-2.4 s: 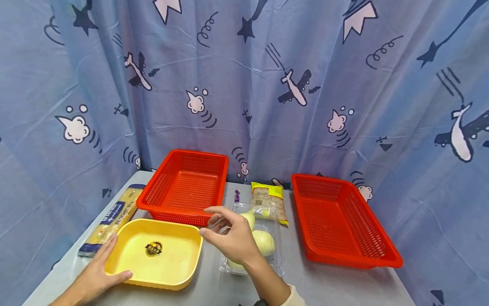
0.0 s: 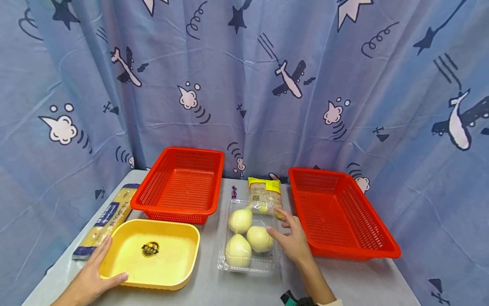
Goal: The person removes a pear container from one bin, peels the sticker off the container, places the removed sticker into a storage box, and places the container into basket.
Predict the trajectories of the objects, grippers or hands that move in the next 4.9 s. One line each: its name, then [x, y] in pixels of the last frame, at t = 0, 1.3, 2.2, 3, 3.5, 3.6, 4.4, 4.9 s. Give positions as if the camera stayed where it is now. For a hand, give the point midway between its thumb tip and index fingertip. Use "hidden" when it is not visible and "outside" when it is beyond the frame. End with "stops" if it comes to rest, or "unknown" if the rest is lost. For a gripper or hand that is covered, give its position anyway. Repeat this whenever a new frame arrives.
left hand: [128, 252] [128, 251] [134, 235] [151, 228] [169, 223] [172, 222] [211, 215] [223, 215]
right hand: [279, 218] [273, 225] stops

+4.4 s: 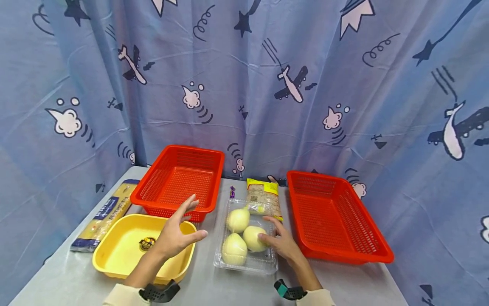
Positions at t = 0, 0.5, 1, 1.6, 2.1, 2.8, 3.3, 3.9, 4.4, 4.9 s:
clear plastic container of pears: [247, 237] [247, 237] [247, 237] [247, 237] [248, 237] [247, 238] [248, 230] [243, 215] [231, 195] [213, 179]
left hand: [210, 212] [221, 213] [233, 216] [242, 219] [243, 221] [245, 226] [244, 219] [238, 202] [225, 182] [208, 167]
right hand: [270, 226] [270, 226] [269, 226] [270, 226] [271, 226] [269, 226] [272, 221] [269, 205] [256, 184] [239, 168]

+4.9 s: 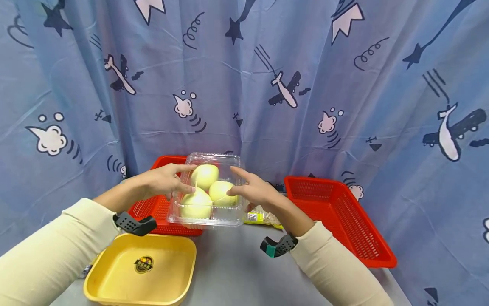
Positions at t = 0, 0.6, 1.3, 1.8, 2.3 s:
clear plastic container of pears: [210, 191] [190, 183] [181, 187] [180, 190] [180, 194]
left hand: [205, 179] [186, 174] [175, 180] [173, 185] [173, 190]
right hand: [237, 179] [216, 173] [203, 181] [200, 186] [200, 191]

